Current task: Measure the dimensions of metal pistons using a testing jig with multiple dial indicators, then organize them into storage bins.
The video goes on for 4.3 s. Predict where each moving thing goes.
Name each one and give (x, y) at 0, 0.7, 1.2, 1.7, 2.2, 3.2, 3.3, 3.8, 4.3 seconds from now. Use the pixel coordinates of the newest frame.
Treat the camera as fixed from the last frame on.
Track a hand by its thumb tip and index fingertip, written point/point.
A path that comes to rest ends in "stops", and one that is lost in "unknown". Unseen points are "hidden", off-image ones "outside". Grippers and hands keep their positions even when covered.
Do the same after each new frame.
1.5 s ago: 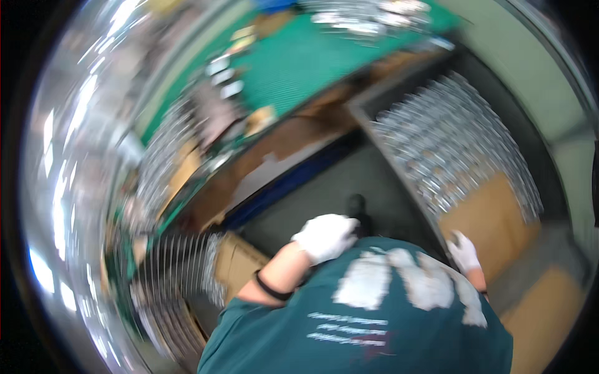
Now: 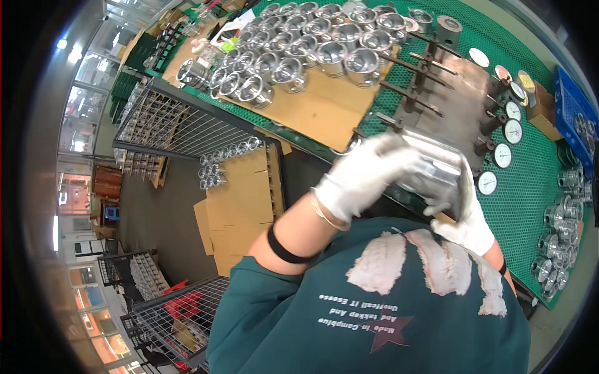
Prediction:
shiny metal piston: (431, 168) (435, 161) (440, 153) (440, 167) (530, 161) (515, 113) stops
shiny metal piston: (290, 74) (290, 74) (290, 74) (290, 74) (283, 76) (374, 121) (420, 148) (441, 160) (445, 150)
left hand: (410, 163)/(408, 155) (427, 178)/(449, 134) (434, 173)/(453, 122) (440, 168)/(451, 136) (296, 76)/(279, 55) (354, 122)/(362, 107) (386, 154)/(396, 140) (424, 175)/(451, 136) (434, 172)/(456, 125)
right hand: (434, 223)/(446, 169) (440, 190)/(465, 153) (430, 197)/(448, 174) (440, 194)/(459, 167) (537, 167)/(536, 161) (472, 171)/(473, 142) (430, 179)/(449, 127) (436, 185)/(463, 147) (433, 194)/(447, 172)

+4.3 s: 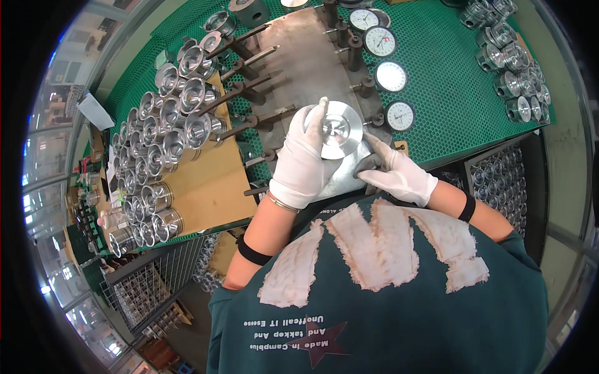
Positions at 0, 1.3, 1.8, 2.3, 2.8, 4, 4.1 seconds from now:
shiny metal piston: (336, 130) (438, 120) (467, 96) (428, 43) (398, 22) hidden hidden
shiny metal piston: (202, 129) (202, 129) (210, 154) (209, 205) (222, 238) (337, 128) (337, 128)
shiny metal piston: (197, 96) (197, 96) (200, 117) (206, 170) stops
shiny metal piston: (173, 111) (168, 109) (174, 131) (176, 174) stops
left hand: (345, 154)/(324, 97) (197, 120)/(182, 102) (194, 149)/(194, 132) (205, 206)/(196, 199) (204, 228)/(206, 226) (347, 154)/(325, 97) (348, 154)/(325, 96)
right hand: (362, 177)/(361, 136) (453, 127)/(437, 100) (473, 104)/(467, 99) (431, 44)/(425, 43) (428, 29)/(425, 29) (362, 174)/(362, 136) (362, 175)/(361, 137)

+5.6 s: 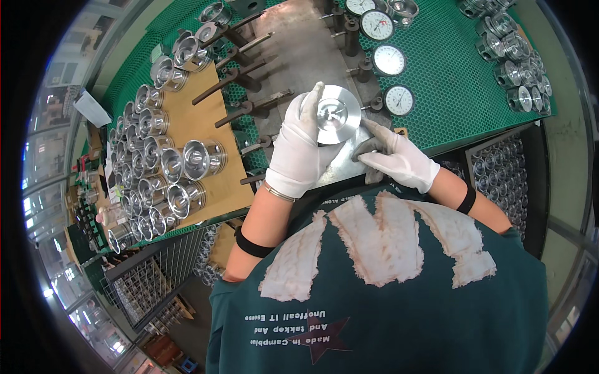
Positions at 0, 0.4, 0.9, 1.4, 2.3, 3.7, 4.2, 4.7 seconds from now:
shiny metal piston: (185, 198) (185, 198) (185, 198) (185, 198) (185, 198) (183, 197) (182, 198) (205, 202)
left hand: (347, 138)/(321, 82) (347, 136)/(319, 80) (338, 137)/(316, 79) (343, 139)/(320, 82) (343, 135)/(320, 78) (206, 199)/(188, 198) (196, 180)/(186, 182) (198, 178)/(208, 179)
right hand: (362, 159)/(358, 125) (361, 160)/(359, 122) (361, 159)/(360, 121) (361, 160)/(360, 123) (362, 160)/(361, 122) outside unknown

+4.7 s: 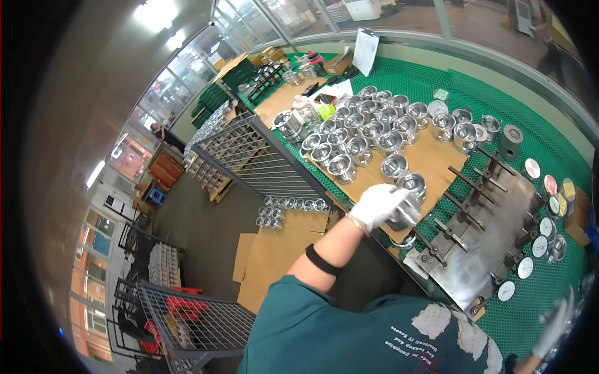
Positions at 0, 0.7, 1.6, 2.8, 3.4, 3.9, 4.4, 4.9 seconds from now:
shiny metal piston: (401, 209) (469, 273) (484, 257) (485, 258) (540, 295) (559, 266) (566, 260) hidden
shiny metal piston: (412, 187) (412, 187) (412, 187) (412, 187) (412, 187) (397, 175) (397, 206) (472, 269)
left hand: (408, 195)/(402, 201) (450, 283)/(473, 254) (466, 271)/(491, 236) (470, 273)/(496, 235) (435, 183)/(435, 164) (407, 188)/(396, 180) (378, 186)/(385, 189) (447, 271)/(460, 248)

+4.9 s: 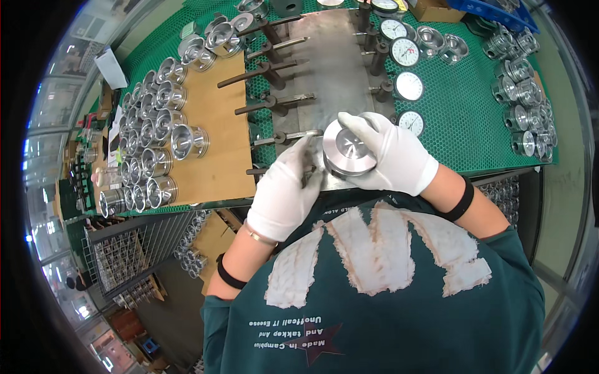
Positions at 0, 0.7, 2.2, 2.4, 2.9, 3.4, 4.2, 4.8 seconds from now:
shiny metal piston: (350, 147) (351, 126) (352, 124) (352, 127) (352, 126) (350, 114) (376, 160) (359, 145)
left hand: (324, 175)/(314, 141) (354, 152)/(340, 93) (355, 153)/(343, 94) (354, 153)/(343, 96) (354, 150)/(343, 95) (355, 144)/(340, 86) (346, 159)/(346, 129) (347, 164)/(347, 114)
right hand: (351, 173)/(344, 114) (367, 174)/(369, 141) (371, 169)/(371, 138) (368, 174)/(370, 140) (367, 174)/(371, 139) (367, 167)/(370, 132) (403, 171)/(369, 128) (372, 159)/(361, 115)

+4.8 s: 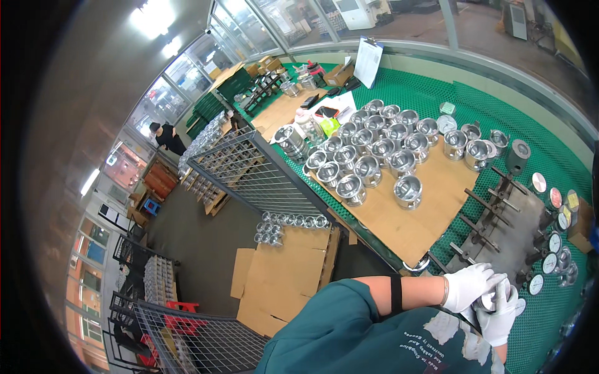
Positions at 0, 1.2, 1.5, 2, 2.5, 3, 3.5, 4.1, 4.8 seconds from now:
shiny metal piston: (490, 295) (510, 284) (511, 282) (511, 281) (508, 285) (511, 282) (511, 295) hidden hidden
shiny metal piston: (408, 191) (408, 191) (408, 191) (408, 191) (408, 191) (408, 191) (408, 191) (408, 191) (385, 183)
left hand: (474, 301)/(502, 274) (484, 299)/(510, 262) (484, 294)/(511, 259) (486, 294)/(512, 258) (481, 299)/(508, 262) (484, 296)/(512, 258) (487, 290)/(504, 267) (494, 290)/(498, 278) (388, 179)/(379, 163)
right hand: (481, 310)/(504, 280) (474, 317)/(490, 298) (474, 316)/(492, 296) (473, 315)/(492, 296) (471, 317)/(489, 298) (472, 315)/(491, 296) (479, 316)/(496, 295) unknown

